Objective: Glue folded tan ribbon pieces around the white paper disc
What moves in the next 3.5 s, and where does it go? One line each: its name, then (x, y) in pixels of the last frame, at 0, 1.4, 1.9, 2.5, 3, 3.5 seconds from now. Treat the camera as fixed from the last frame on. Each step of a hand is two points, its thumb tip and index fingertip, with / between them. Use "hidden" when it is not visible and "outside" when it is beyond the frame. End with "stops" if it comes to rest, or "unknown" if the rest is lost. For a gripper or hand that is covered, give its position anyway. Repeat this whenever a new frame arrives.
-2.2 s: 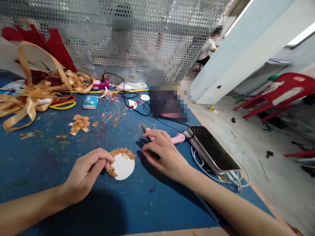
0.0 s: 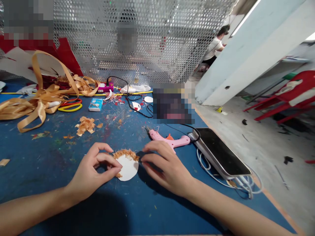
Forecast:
left hand: (119, 167)/(111, 155) (128, 187)/(125, 176) (126, 185)/(125, 174) (130, 192)/(131, 177) (130, 201)/(139, 180) (131, 221)/(143, 187)
right hand: (145, 163)/(140, 163) (139, 185)/(136, 190) (135, 188)/(132, 191) (140, 182)/(137, 188) (139, 178)/(139, 179) (147, 185)/(144, 187)

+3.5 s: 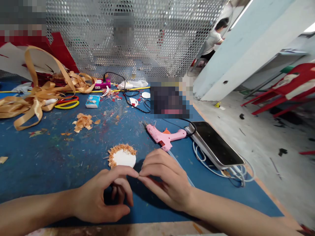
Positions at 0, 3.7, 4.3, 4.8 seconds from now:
small tan ribbon piece: (97, 122) (91, 120) (86, 128) (85, 129)
left hand: (128, 210)/(139, 178) outside (96, 128)/(98, 130) (94, 124)/(95, 129)
right hand: (142, 176)/(140, 177) (100, 119)/(100, 121) (100, 127)/(101, 128) (102, 128)/(101, 125)

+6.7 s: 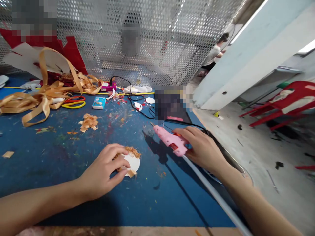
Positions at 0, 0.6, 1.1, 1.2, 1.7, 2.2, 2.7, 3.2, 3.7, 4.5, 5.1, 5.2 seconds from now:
pink hot glue gun: (171, 140) (168, 167) (164, 172) (162, 172) (163, 173) (163, 172) (164, 172) (165, 171) (165, 171) (166, 174) stops
left hand: (124, 167)/(128, 170) (119, 184)/(128, 176) (119, 189)/(127, 178) (118, 189)/(127, 179) (118, 191)/(127, 178) (118, 189)/(127, 178) (118, 189)/(127, 178) (118, 189)/(127, 177) stops
right hand: (181, 142)/(172, 136) (162, 158)/(174, 165) (161, 159)/(171, 169) (161, 159)/(171, 169) (164, 160)/(168, 169) (164, 161)/(166, 167) (165, 161)/(167, 167) (166, 159)/(169, 167) (166, 161)/(170, 167) (161, 162)/(166, 164) (161, 161)/(167, 165) (162, 160)/(169, 166)

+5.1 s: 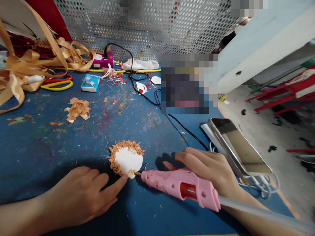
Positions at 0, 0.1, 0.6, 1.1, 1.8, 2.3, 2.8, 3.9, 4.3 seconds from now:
pink hot glue gun: (178, 184) (179, 185) (180, 185) (181, 176) (167, 182) (154, 183) (217, 148) (169, 120) (173, 122)
right hand: (168, 161)/(177, 166) (170, 160)/(179, 167) (169, 161)/(180, 167) (168, 159)/(178, 162) (173, 162)/(182, 166) (181, 159)/(180, 169) (190, 147)/(199, 147) (170, 129)/(166, 125) (175, 134)/(178, 125)

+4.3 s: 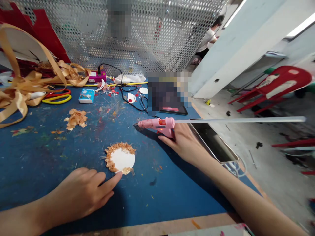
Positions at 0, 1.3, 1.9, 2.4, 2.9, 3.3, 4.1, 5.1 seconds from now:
small tan ribbon piece: (126, 171) (124, 170) (125, 190) (124, 196) (135, 177) (138, 175) (138, 175) (140, 175)
left hand: (110, 187)/(121, 175) (111, 189)/(118, 176) (115, 184)/(118, 193) (119, 192)/(118, 202) (137, 173)/(126, 185) (137, 174)/(130, 185) (135, 172)/(134, 186) (134, 185)/(138, 183)
right hand: (161, 135)/(164, 127) (130, 165)/(130, 169) (135, 186)/(130, 187) (132, 189)/(128, 189) (144, 177)/(147, 188) (145, 174)/(139, 177) (144, 179)/(139, 181) (145, 178)/(145, 182)

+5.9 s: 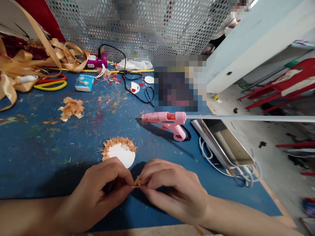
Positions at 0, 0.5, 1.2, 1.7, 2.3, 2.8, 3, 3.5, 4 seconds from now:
small tan ribbon piece: (137, 182) (137, 184) (137, 185) (136, 184) (135, 185) (134, 181) (135, 181) (134, 183) (119, 180)
left hand: (131, 183)/(131, 191) (129, 183)/(133, 192) (129, 183)/(132, 192) (130, 181)/(132, 191) (127, 180)/(130, 182) (128, 179)/(131, 182) (127, 180)/(132, 183) (125, 184)/(129, 190) (110, 175)/(116, 184)
right hand: (144, 184)/(147, 194) (144, 189)/(147, 200) (144, 189)/(145, 201) (145, 185)/(144, 197) (144, 186)/(149, 198) (142, 183)/(145, 193) (141, 182)/(145, 188) (137, 182)/(143, 187) unknown

